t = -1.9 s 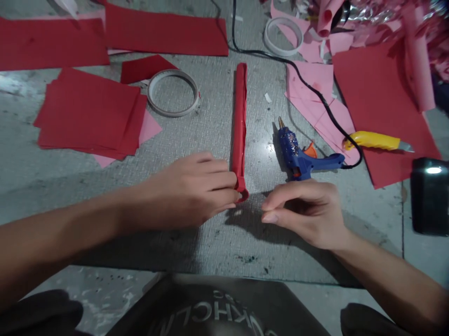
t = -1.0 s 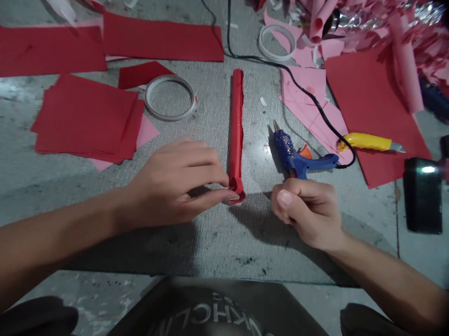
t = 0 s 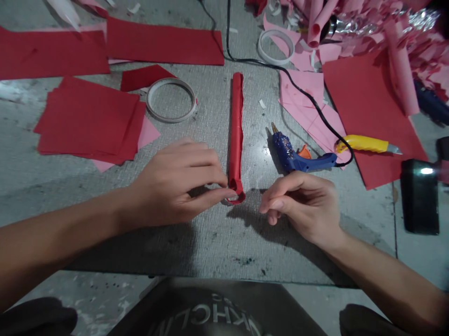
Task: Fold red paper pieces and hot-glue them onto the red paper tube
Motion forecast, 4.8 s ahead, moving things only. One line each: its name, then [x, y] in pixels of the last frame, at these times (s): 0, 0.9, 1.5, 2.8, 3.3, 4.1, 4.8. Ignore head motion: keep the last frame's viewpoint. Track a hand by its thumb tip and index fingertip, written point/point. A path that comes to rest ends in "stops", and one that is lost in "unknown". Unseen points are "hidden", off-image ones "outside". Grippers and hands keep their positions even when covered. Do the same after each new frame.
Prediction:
left hand: [236, 190]/[225, 190] [235, 190]/[224, 190] [236, 191]/[225, 191] [232, 190]/[229, 189] [235, 191]/[225, 195] [235, 220]/[227, 209] [232, 210]/[237, 203]
right hand: [267, 203]/[274, 203] [266, 202]/[266, 204] [266, 202]/[270, 208] [271, 196]/[263, 186] [265, 197]/[250, 190] [270, 197]/[257, 203] [277, 190]/[267, 177]

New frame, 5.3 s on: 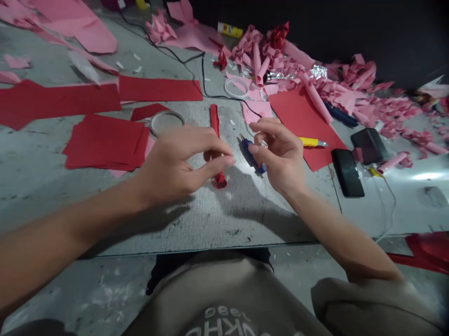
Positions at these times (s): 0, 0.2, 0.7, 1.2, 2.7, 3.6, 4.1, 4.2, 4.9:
left hand: [235, 159]/[232, 164] [242, 148]/[237, 159] [237, 172]/[238, 174] [237, 178]/[236, 175] [235, 180]/[238, 181] [238, 183]/[236, 187] [225, 163]/[223, 169] [230, 174]/[222, 183] [233, 179]/[234, 181]
right hand: [251, 147]/[249, 130] [263, 147]/[255, 129] [261, 153]/[263, 132] [239, 180]/[239, 155] [238, 184]/[237, 183] [245, 185]/[245, 188] [243, 185]/[247, 190] [242, 183]/[245, 187] [237, 179]/[239, 182]

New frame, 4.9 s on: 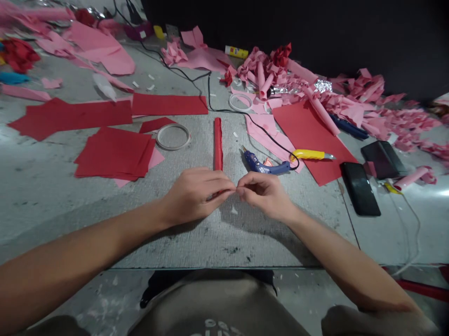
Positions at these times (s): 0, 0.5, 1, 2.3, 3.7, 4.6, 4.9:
left hand: [232, 191]/[233, 193] [231, 195]/[234, 199] [225, 169]/[221, 181] [227, 195]/[220, 197] [225, 199]/[229, 194] [223, 200]/[230, 199] [224, 199]/[232, 195]
right hand: [237, 191]/[238, 195] [240, 202]/[240, 204] [239, 185]/[236, 186] [238, 187]/[228, 180] [226, 208]/[232, 199] [238, 202]/[240, 212] [229, 209]/[234, 208]

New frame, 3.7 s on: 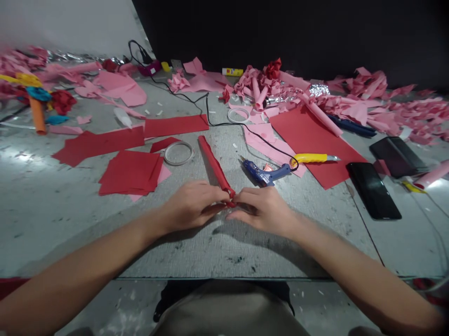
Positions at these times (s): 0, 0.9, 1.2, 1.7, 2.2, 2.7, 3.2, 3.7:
red paper tube: [215, 168] [217, 171] [216, 171] [207, 167] [217, 158] stops
left hand: [226, 207]/[229, 203] [224, 209]/[231, 208] [225, 208]/[232, 204] [226, 202]/[231, 196] [207, 179]/[226, 169] [208, 179]/[218, 183] [158, 165]/[164, 167] [126, 181]/[123, 164]
right hand: [227, 217]/[234, 208] [239, 210]/[242, 220] [230, 218]/[236, 216] [231, 216]/[238, 218] [234, 206]/[222, 188] [240, 197]/[229, 196] [243, 192]/[231, 189] [240, 196]/[228, 193]

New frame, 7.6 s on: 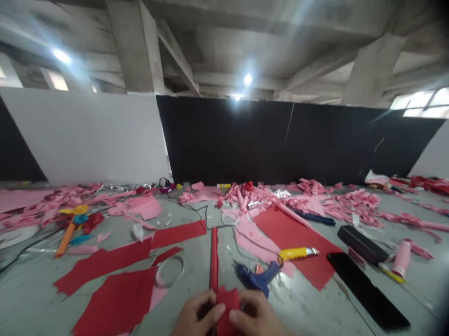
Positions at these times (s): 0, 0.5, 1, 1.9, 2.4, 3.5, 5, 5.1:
folded red paper piece: [227, 310] [236, 328] [239, 319] [235, 312] [234, 324] [234, 318] [229, 295] [227, 293]
left hand: [225, 301]/[217, 316] [232, 296]/[230, 306] [234, 293]/[230, 310] [230, 292]/[229, 314] [230, 295]/[232, 313] [228, 289]/[229, 306] [217, 277]/[219, 291] [216, 276]/[217, 290]
right hand: [229, 318]/[224, 312] [233, 307]/[226, 310] [236, 299]/[229, 307] [234, 302]/[230, 311] [236, 299]/[242, 326] [236, 300]/[248, 335] [233, 307]/outside [232, 306]/outside

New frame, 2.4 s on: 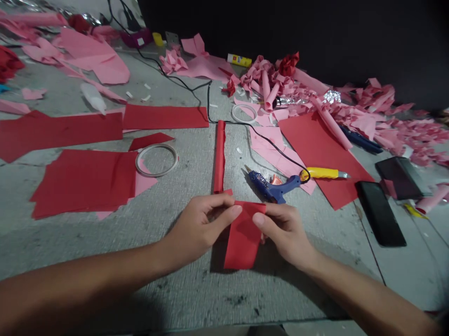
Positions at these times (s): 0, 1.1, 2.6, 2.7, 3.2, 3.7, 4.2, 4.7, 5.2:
folded red paper piece: [244, 235] [244, 229] [238, 205] [237, 203] [249, 216] [271, 237] [268, 234] [264, 225] [250, 205]
blue hot glue gun: [271, 189] [271, 189] [271, 189] [271, 189] [271, 189] [273, 187] [279, 153] [266, 154] [273, 157]
left hand: [243, 208]/[241, 222] [239, 201]/[237, 215] [225, 185]/[224, 198] [223, 184]/[222, 197] [230, 225]/[236, 225] [248, 240]/[262, 227] [249, 238]/[261, 216] [245, 232]/[254, 211] [238, 207]/[235, 197]
right hand: [251, 215]/[251, 235] [250, 216]/[258, 243] [244, 218]/[252, 247] [242, 218]/[251, 244] [282, 192]/[269, 182] [297, 187]/[280, 179] [304, 161]/[298, 159] [288, 159]/[278, 153] [265, 204]/[253, 219]

